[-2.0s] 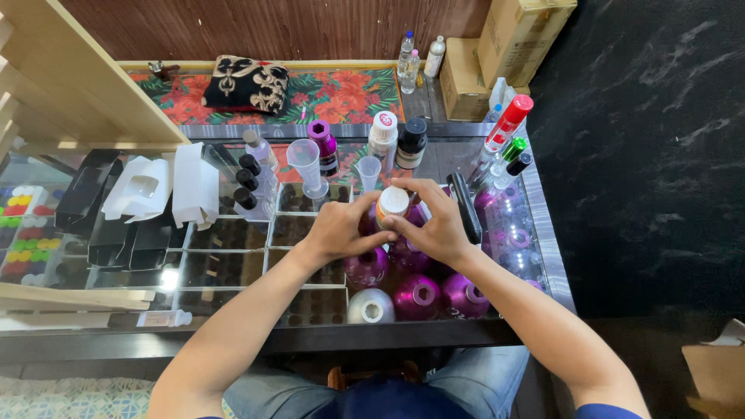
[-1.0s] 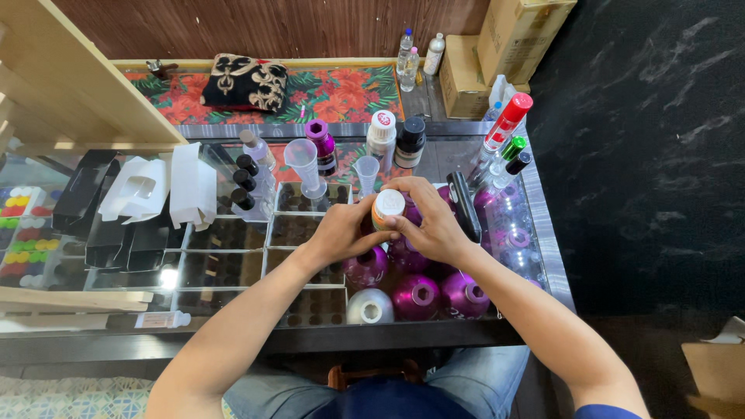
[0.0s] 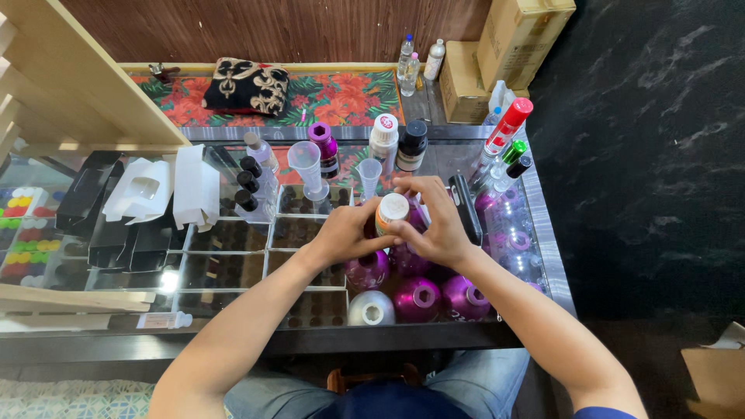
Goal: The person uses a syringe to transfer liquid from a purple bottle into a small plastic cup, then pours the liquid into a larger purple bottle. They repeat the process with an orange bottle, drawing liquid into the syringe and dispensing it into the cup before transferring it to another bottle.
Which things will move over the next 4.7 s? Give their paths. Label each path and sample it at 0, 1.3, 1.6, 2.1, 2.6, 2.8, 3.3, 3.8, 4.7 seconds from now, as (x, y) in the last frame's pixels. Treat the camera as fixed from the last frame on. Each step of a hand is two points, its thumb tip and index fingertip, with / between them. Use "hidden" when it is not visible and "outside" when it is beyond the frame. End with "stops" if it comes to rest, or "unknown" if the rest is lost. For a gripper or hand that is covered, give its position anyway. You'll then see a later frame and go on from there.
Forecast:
white screw cap: (395, 206) (394, 205) (394, 203) (395, 203) (396, 204) (411, 199) (399, 187) stops
right hand: (387, 222)/(397, 179) (387, 221)/(397, 184) (385, 221)/(402, 178) (405, 212)/(396, 175) (383, 223)/(399, 175) (401, 212)/(427, 171) (407, 203)/(404, 197) (376, 230)/(380, 193) (393, 212)/(417, 214)

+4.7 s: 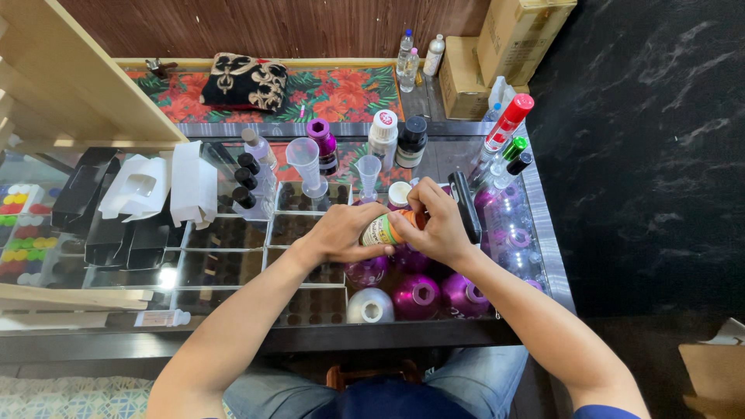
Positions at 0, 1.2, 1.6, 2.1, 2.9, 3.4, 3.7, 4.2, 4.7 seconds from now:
translucent inner bottle plug: hidden (396, 203) (413, 180) hidden hidden (441, 233) stops
plastic syringe with long needle: hidden hidden hidden hidden (427, 196) (452, 162) (466, 156) (462, 160) (441, 177)
right hand: (392, 210)/(416, 212) (399, 213)/(395, 209) (409, 189)/(414, 187) (401, 206)/(413, 208) (427, 187)/(433, 163) (464, 157)/(463, 140) (484, 150)/(487, 135) (482, 154)/(487, 129) (474, 158)/(448, 146)

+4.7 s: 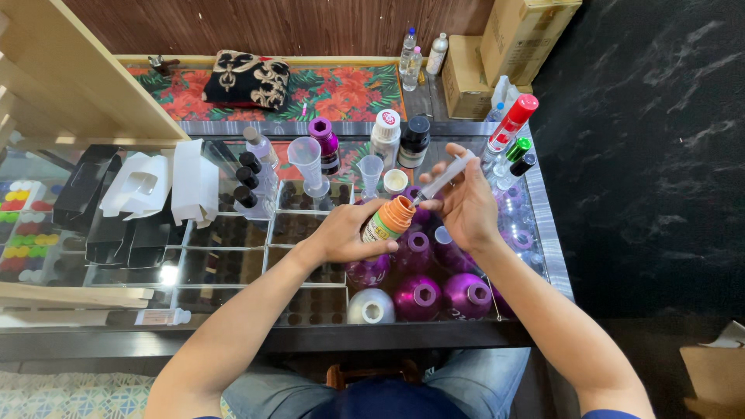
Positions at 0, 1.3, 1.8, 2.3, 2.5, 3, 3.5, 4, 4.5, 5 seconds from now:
plastic syringe with long needle: (443, 178) (452, 183) (456, 184) (457, 186) (457, 187) (446, 178) (472, 168) (472, 165) (472, 166) (466, 168)
left hand: (397, 248)/(396, 208) (399, 254)/(395, 221) (401, 257)/(398, 223) (400, 258)/(399, 224) (401, 257)/(398, 225) (396, 254)/(393, 221) (396, 252)/(396, 216) (396, 248)/(395, 209) (401, 248)/(399, 201) (354, 190)/(356, 188)
right hand: (478, 159)/(452, 147) (485, 160)/(453, 174) (493, 160)/(456, 179) (502, 160)/(458, 184) (504, 160)/(460, 185) (454, 176)/(441, 160) (496, 153)/(489, 138) (495, 152)/(490, 139) (502, 154)/(487, 141) (495, 154)/(482, 141)

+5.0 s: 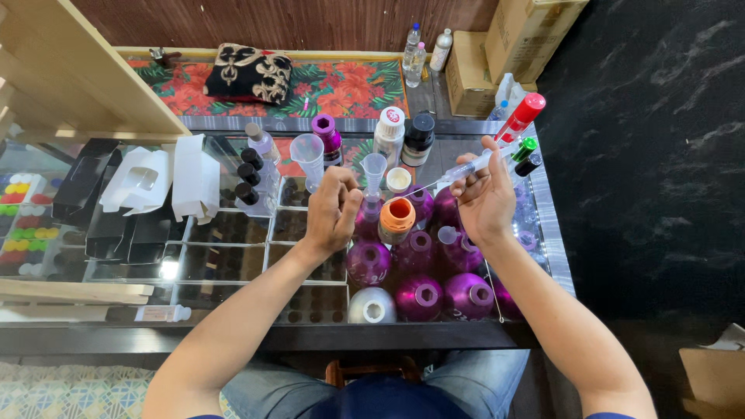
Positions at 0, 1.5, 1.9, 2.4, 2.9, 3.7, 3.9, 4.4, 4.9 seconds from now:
small clear measuring cup: (374, 173) (363, 193) (365, 194) (365, 194) (365, 194) stops
left hand: (357, 189)/(359, 187) (354, 185)/(376, 183) (356, 188)/(375, 187) (357, 190)/(374, 188) (347, 187)/(374, 191) (357, 185)/(371, 182) (356, 184)/(369, 182) (357, 187)/(370, 178) (357, 187)/(371, 174)
right hand: (500, 154)/(486, 140) (486, 154)/(521, 138) (484, 154)/(514, 137) (486, 155)/(510, 137) (491, 153)/(513, 137) (497, 153)/(515, 139) stops

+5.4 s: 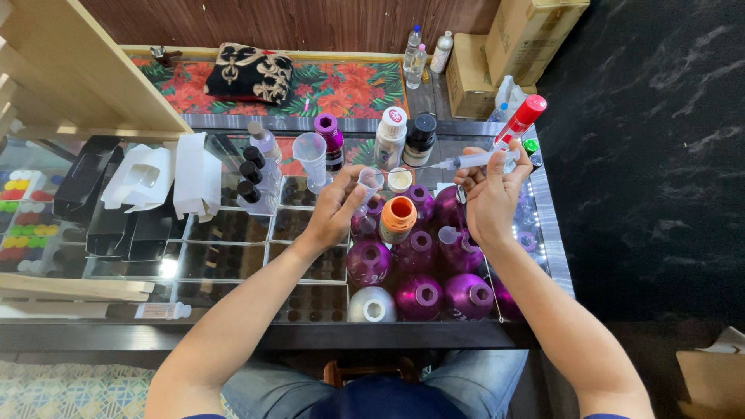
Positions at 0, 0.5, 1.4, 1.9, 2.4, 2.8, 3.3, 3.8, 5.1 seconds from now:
small clear measuring cup: (367, 186) (368, 186) (368, 186) (369, 187) (369, 185) (371, 184) (371, 177) (367, 170) (367, 170)
left hand: (364, 188)/(375, 171) (364, 188)/(374, 171) (364, 187)/(374, 171) (364, 188)/(373, 171) (364, 187)/(374, 169) (375, 206)/(372, 175) (375, 200)/(357, 199) (381, 205)/(376, 209) (401, 246)/(408, 209)
right hand: (504, 155)/(514, 143) (505, 155)/(512, 143) (507, 155)/(511, 145) (506, 155)/(508, 145) (505, 154)/(506, 146) (499, 153)/(501, 145) (506, 153)/(503, 146) (507, 153)/(500, 143) (508, 157)/(485, 146)

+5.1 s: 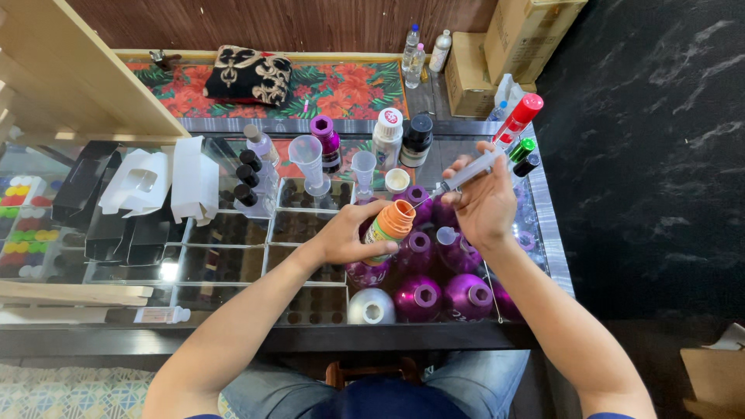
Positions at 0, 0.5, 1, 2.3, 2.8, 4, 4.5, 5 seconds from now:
plastic syringe with long needle: (468, 173) (451, 184) (459, 186) (453, 189) (455, 192) (458, 171) (473, 162) (474, 165)
left hand: (398, 247)/(405, 210) (398, 248)/(407, 215) (399, 248)/(407, 216) (398, 251)/(408, 219) (399, 255)/(410, 219) (397, 250)/(405, 216) (397, 251)/(401, 207) (375, 220)/(389, 203)
right hand: (505, 156)/(482, 146) (485, 163)/(456, 162) (501, 166)/(459, 174) (489, 168)/(453, 177) (497, 168)/(454, 184) (466, 163)/(464, 146) (500, 151)/(488, 140) (499, 152)/(486, 143)

